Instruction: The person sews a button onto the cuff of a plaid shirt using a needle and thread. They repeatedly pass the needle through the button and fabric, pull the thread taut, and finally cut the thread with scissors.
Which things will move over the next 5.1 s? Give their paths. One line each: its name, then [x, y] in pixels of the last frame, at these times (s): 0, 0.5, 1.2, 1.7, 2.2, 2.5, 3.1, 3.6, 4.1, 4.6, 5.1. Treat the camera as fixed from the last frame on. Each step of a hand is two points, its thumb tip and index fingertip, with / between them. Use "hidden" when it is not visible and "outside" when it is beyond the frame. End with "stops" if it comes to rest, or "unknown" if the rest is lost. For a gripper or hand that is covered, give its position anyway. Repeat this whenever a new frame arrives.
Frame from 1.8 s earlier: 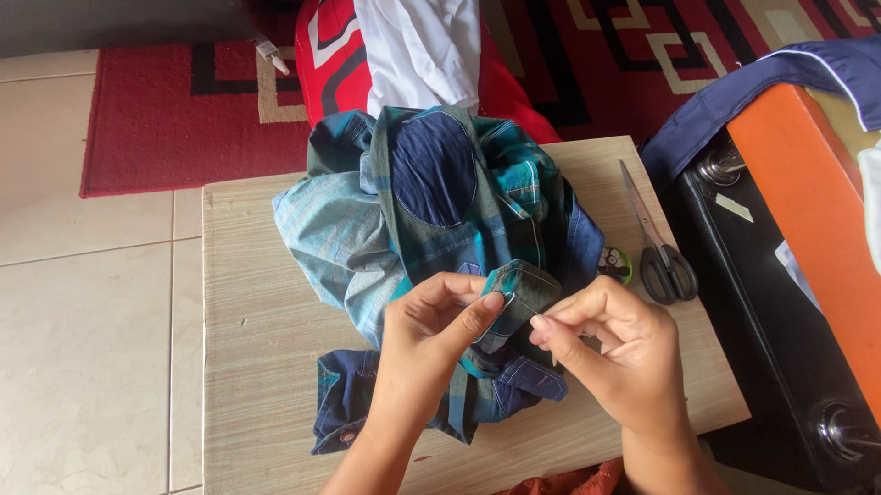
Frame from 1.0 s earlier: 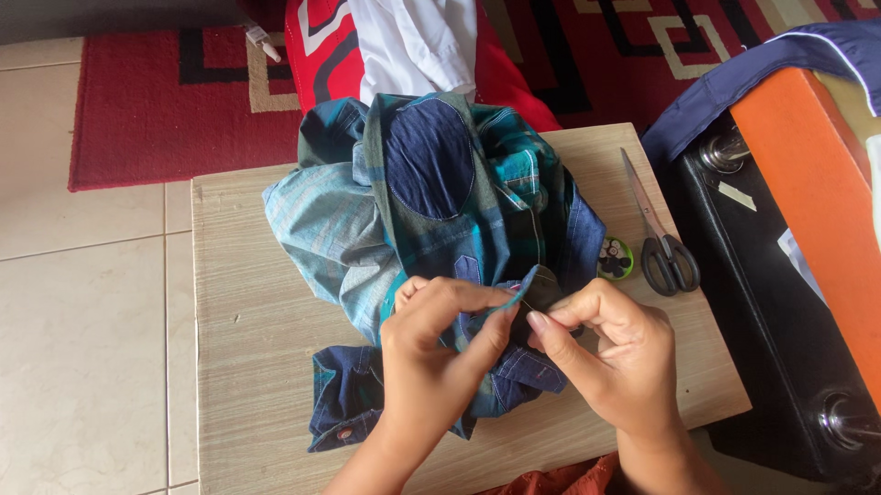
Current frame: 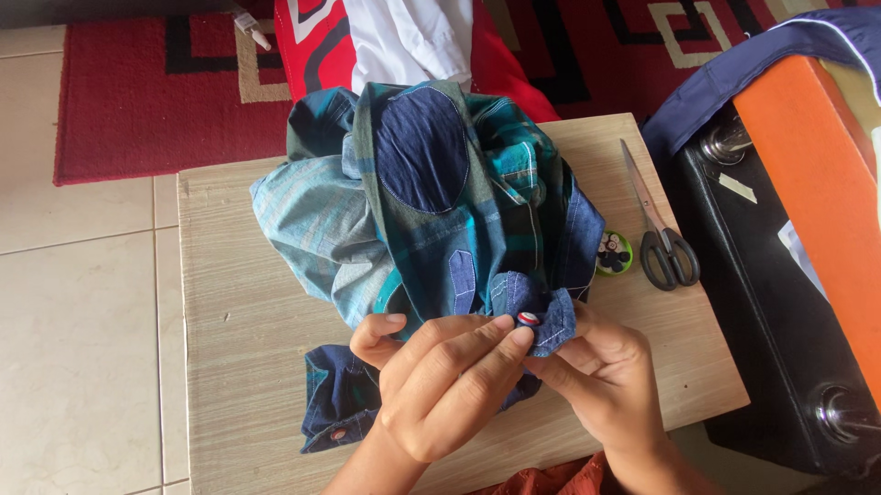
needle with white thread: hidden hidden hidden hidden hidden hidden [540, 265] [504, 305] [780, 306] [545, 303] [621, 302]
red and white button: [527, 319] [536, 320] [558, 329] [554, 337] [533, 302] [517, 308] [539, 268] [500, 303] [487, 300] [500, 309] [473, 294]
left hand: [517, 342]/[520, 327] [527, 348]/[525, 332] [550, 384]/[536, 353] [555, 354]/[549, 326] [530, 330]/[516, 341] [521, 327]/[496, 308] [509, 322]/[485, 326] [491, 298]/[487, 317] [470, 296]/[458, 288] [484, 303]/[472, 307] [450, 285]/[448, 297]
right hand: [535, 358]/[531, 319] [543, 358]/[537, 316] [567, 354]/[567, 313] [558, 347]/[562, 319] [531, 316]/[542, 297] [529, 319]/[536, 301] [545, 266]/[551, 260] [520, 312]/[526, 307] outside [524, 334]/[519, 283] [671, 312]/[665, 307]

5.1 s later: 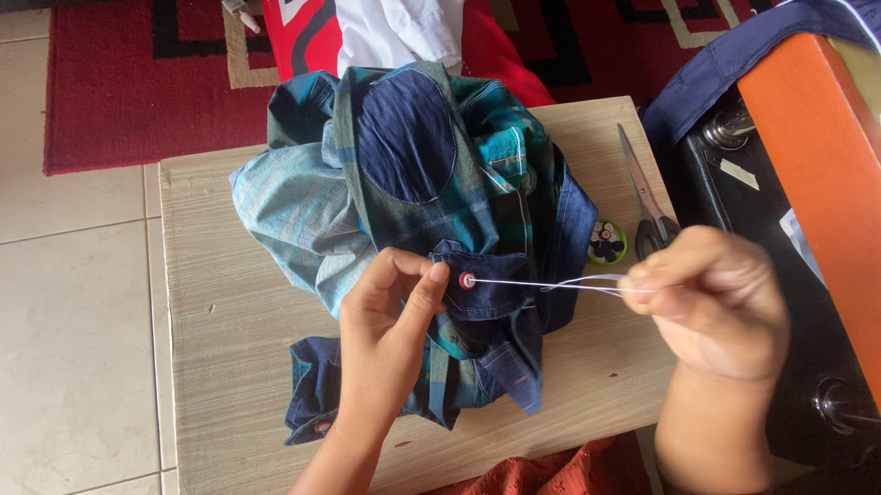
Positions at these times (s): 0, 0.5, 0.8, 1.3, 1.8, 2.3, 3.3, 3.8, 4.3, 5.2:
teal and blue plaid shirt: [410, 230] [413, 229] [411, 228] [412, 232] [414, 235] [415, 235] [410, 237] [435, 233] [448, 226] [476, 221]
needle with white thread: [619, 289] [634, 263] [553, 257] [552, 252] [599, 230] [558, 277] [606, 295] [863, 215] [815, 256] [632, 295]
red and white button: [467, 281] [454, 276] [472, 264] [465, 281] [469, 309] [511, 305] hidden hidden hidden hidden
left hand: [443, 271]/[441, 284] [428, 267]/[432, 279] [460, 280]/[450, 282] [471, 400]/[472, 346] [464, 432]/[490, 363] [494, 395]/[480, 384] [534, 394]/[477, 344] [584, 287]/[553, 303] [567, 287]/[572, 304] [618, 344]/[658, 314]
right hand: [671, 300]/[665, 294] [572, 340]/[573, 318] [503, 303]/[510, 293] [563, 246]/[570, 237] [594, 298]/[596, 244] [566, 269]/[566, 266] [621, 312]/[574, 216] [857, 226]/[846, 163] outside [604, 306]/[617, 254]

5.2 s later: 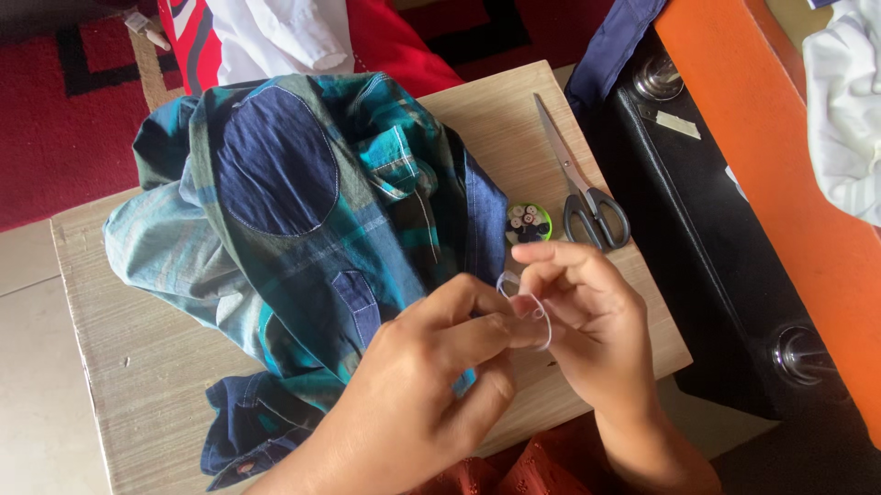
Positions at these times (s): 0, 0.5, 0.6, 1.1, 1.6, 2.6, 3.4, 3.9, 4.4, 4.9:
teal and blue plaid shirt: [317, 258] [317, 258] [317, 258] [317, 258] [317, 258] [290, 274] [279, 273] [277, 276] [265, 280] [285, 276]
needle with white thread: [529, 309] [538, 293] [521, 282] [560, 201] [587, 206] [486, 301] [469, 283] [460, 285] [466, 252] [448, 354]
left hand: [497, 378]/[540, 338] [532, 286]/[519, 270] [527, 266]/[512, 249] [558, 213]/[539, 188] [550, 329]/[497, 224] [401, 368]/[399, 354] [400, 374]/[406, 361] [400, 370]/[405, 353] [391, 374]/[393, 373] [376, 363]/[353, 343]
right hand: [515, 316]/[522, 258] [516, 308]/[532, 243] [518, 322]/[530, 219] [641, 330]/[563, 188] [664, 59]/[640, 138] [484, 321]/[488, 301] [465, 328]/[438, 274] [474, 271]/[470, 267] [477, 238]/[475, 231] [433, 364]/[427, 354]

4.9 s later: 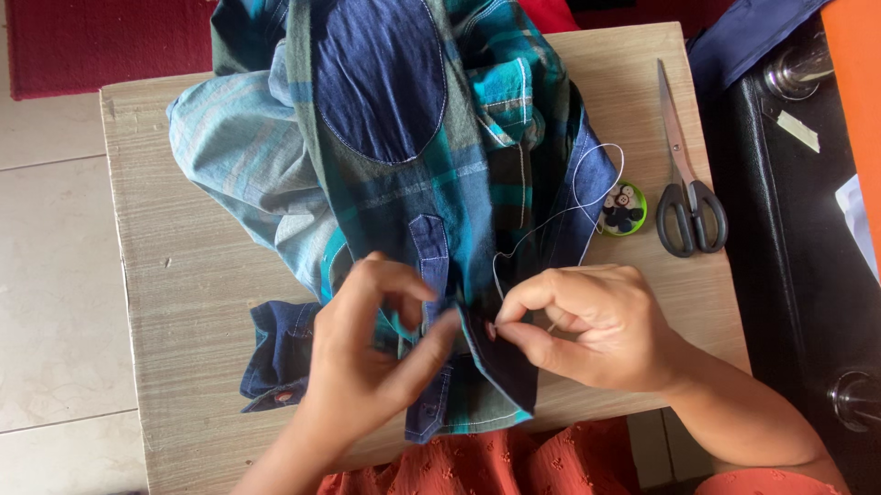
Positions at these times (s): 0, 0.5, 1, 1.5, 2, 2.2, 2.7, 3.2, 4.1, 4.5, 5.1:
teal and blue plaid shirt: [402, 199] [403, 197] [390, 202] [388, 205] stops
needle with white thread: [530, 323] [530, 332] [551, 264] [506, 343] [500, 346] [495, 344] [494, 341] [511, 336] [596, 266] [676, 234] [555, 272]
left hand: [446, 316]/[425, 290] [465, 345]/[419, 283] [459, 340]/[424, 282] [463, 349]/[418, 285] [475, 357]/[411, 301] [474, 359]/[425, 330] [468, 355]/[424, 339] [475, 415]/[465, 386] [488, 362]/[498, 340] [471, 379]/[482, 349] [477, 370]/[481, 354]
right hand: [508, 330]/[508, 318] [505, 326]/[507, 309] [580, 289]/[547, 246] [525, 350]/[549, 341] [520, 359]/[540, 356] [508, 360]/[531, 359] [494, 376]/[508, 339] [535, 332]/[521, 326] [654, 182]/[649, 186] [692, 231]/[695, 185] [601, 253]/[606, 251]

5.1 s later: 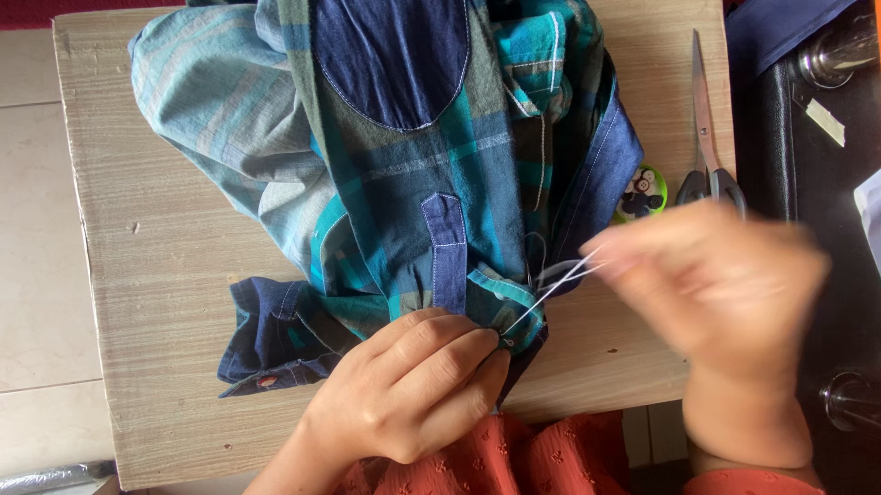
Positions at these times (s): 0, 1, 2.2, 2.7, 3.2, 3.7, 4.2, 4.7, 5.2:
needle with white thread: [581, 264] [684, 174] [567, 274] [593, 212] [592, 211] [590, 213] [564, 264] [538, 371] [525, 379]
left hand: [489, 370]/[496, 355] [495, 380]/[507, 357] [501, 348]/[503, 326] [498, 344]/[491, 326] [496, 349]/[487, 326] [505, 353]/[494, 327] [476, 383]/[486, 363] [473, 396]/[493, 371] [461, 400]/[473, 387]
right hand: [637, 247]/[643, 246] [704, 176]/[715, 154] [543, 307]/[525, 270] [545, 307]/[548, 292] [546, 307]/[552, 295] [548, 306]/[552, 296] [579, 309]/[530, 274] [553, 383]/[577, 377] [542, 393]/[564, 391]

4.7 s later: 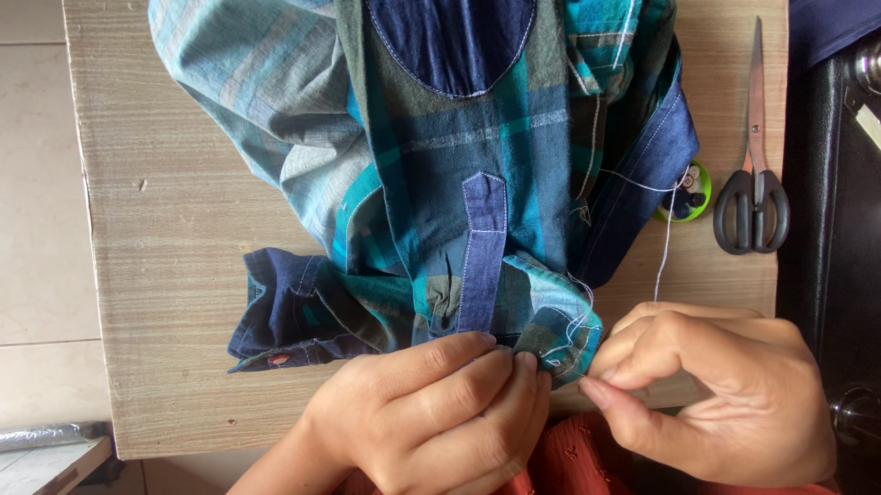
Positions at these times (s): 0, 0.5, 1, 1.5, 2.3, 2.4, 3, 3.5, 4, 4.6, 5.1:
needle with white thread: [575, 374] [558, 381] [557, 377] [558, 383] [544, 358] [545, 366] [550, 348] [549, 355] [573, 347] [565, 370] [561, 366]
left hand: [514, 401]/[538, 375] [495, 401]/[508, 388] [492, 398]/[503, 394] [492, 393]/[518, 385] [519, 367]/[517, 353] [520, 374]/[517, 360] [494, 385]/[524, 375] [480, 376]/[512, 370] [477, 372]/[509, 369] [487, 396]/[511, 373] [489, 396]/[526, 372]
right hand: [590, 389]/[620, 386] [576, 398]/[603, 398] [574, 398]/[598, 397] [580, 407]/[604, 404] [565, 370]/[582, 359] [568, 374]/[585, 363] [583, 371]/[577, 343] [563, 361]/[571, 345] [588, 357]/[593, 342] [587, 390]/[595, 376] [583, 383]/[589, 363]

